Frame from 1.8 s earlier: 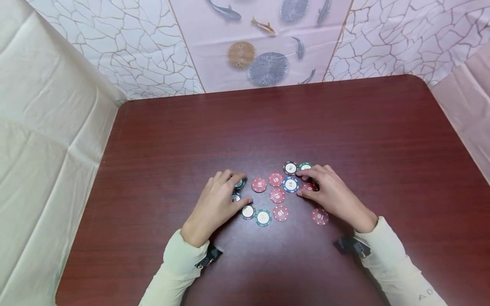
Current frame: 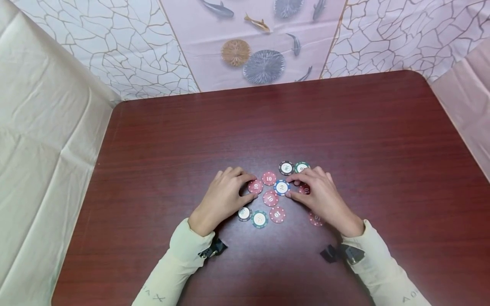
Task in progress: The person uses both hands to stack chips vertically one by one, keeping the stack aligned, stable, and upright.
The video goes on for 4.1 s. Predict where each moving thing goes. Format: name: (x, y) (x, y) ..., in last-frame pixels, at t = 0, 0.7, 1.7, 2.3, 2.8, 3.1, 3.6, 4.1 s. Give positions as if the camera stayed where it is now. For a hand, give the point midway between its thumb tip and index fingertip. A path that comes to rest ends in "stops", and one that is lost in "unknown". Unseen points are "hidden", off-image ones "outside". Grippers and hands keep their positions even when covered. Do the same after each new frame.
red poker chip: (256, 186) (256, 188) (275, 187) (279, 188) stops
left hand: (260, 187) (261, 186) (282, 187) (284, 186) (284, 185) (280, 183) (273, 178) (273, 177)

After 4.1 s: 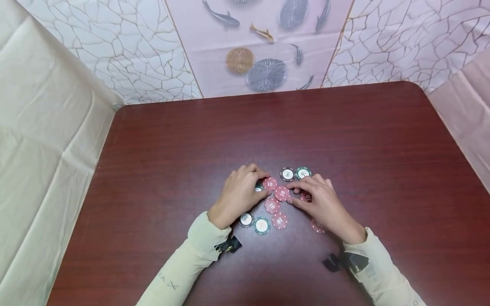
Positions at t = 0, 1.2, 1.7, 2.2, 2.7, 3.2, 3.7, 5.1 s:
red poker chip: (269, 184) (274, 189) (275, 189) (276, 190) (280, 193) stops
left hand: (275, 183) (278, 189) (278, 189) (280, 190) (285, 193) (288, 193) (291, 193) (277, 180)

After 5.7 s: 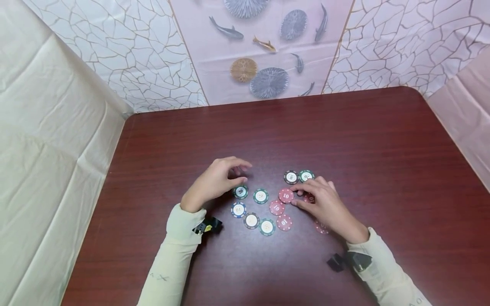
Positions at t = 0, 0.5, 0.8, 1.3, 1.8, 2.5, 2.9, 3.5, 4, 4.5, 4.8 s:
green and white poker chip: (240, 192) (240, 191) (241, 192) (241, 192) (240, 191) (240, 193) (240, 191) (245, 189) (251, 190) (258, 188) (263, 191)
left hand: (254, 174) (244, 188) (245, 190) (246, 192) (246, 191) (246, 193) (247, 191) (252, 191) (257, 191) (264, 190) (269, 191)

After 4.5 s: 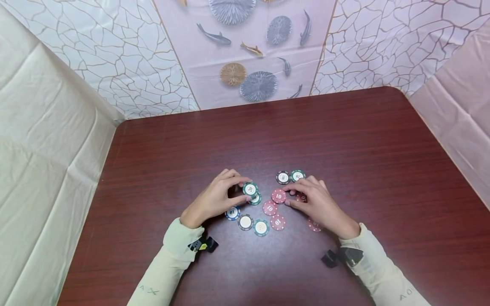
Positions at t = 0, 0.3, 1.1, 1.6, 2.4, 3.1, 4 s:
green and white poker chip: (250, 189) (255, 191) (269, 195) (277, 195) stops
left hand: (256, 190) (261, 192) (275, 195) (282, 195) (284, 195) (284, 192) (260, 196)

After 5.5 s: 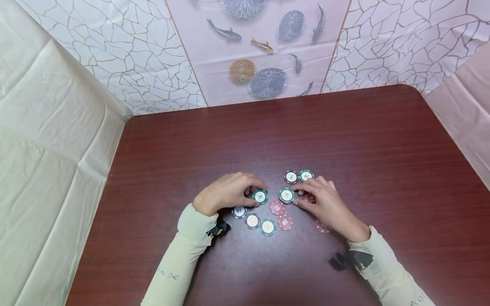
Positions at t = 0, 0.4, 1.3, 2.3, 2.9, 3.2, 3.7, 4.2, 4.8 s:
green and white poker chip: (260, 196) (260, 198) (267, 197) (282, 193) (286, 195) stops
left hand: (267, 198) (266, 199) (272, 199) (290, 194) (293, 195) (294, 195) (295, 194) (292, 192) (273, 195)

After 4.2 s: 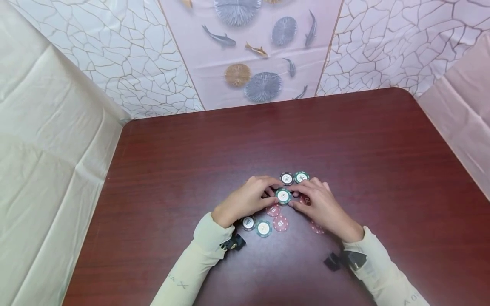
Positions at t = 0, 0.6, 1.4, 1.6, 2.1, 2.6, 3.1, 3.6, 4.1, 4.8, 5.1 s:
blue and white poker chip: hidden hidden (236, 213) (235, 213) (235, 212) (235, 214) (239, 210) (248, 205) (262, 200) (268, 198) (270, 199)
left hand: (287, 193) (268, 196) (244, 211) (242, 212) (241, 212) (241, 214) (245, 211) (254, 204) (267, 200) (276, 198) (277, 199)

